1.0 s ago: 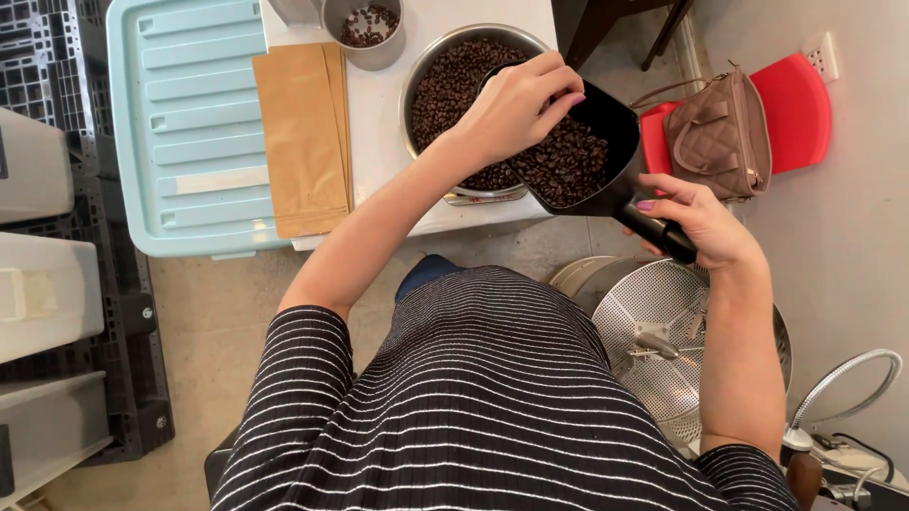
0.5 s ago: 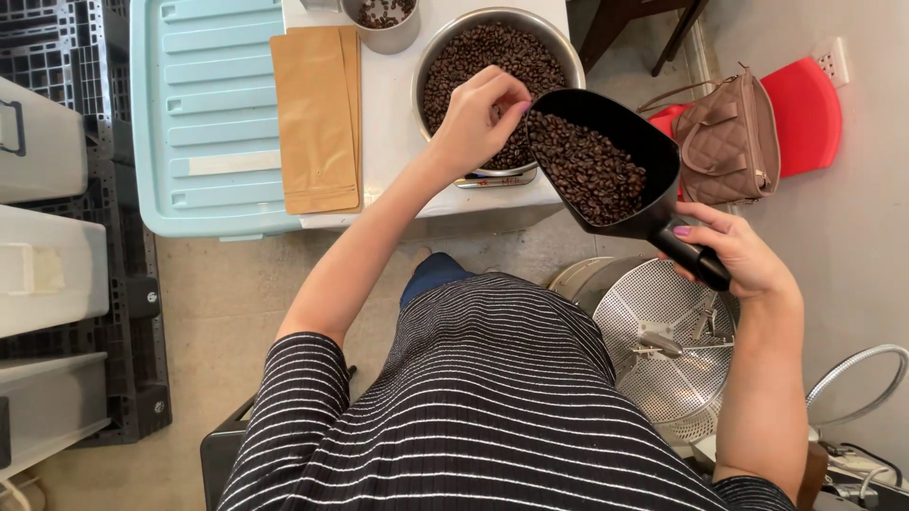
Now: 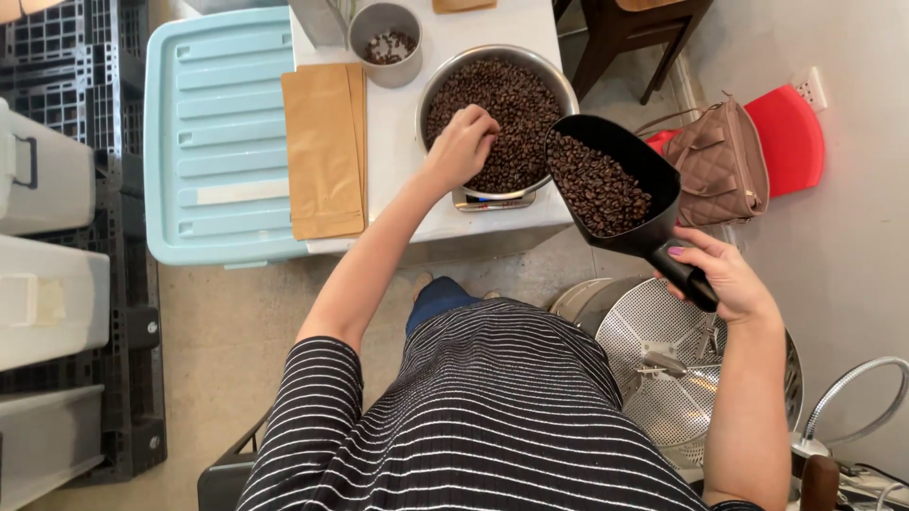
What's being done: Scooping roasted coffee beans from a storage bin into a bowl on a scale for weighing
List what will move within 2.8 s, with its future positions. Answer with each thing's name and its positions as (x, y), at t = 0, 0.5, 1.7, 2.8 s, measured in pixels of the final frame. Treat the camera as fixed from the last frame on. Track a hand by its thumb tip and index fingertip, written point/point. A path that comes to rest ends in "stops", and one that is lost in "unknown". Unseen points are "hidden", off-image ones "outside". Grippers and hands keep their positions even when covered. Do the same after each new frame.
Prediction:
black plastic scoop with coffee beans: (618, 189) (623, 180) (569, 149) (595, 153)
left hand: (490, 135)/(495, 132) (540, 103)/(535, 92) (559, 102)/(584, 97) (466, 111)/(479, 104)
right hand: (673, 251)/(667, 232) (665, 242)/(663, 223) (617, 196)/(614, 175) (645, 217)/(642, 200)

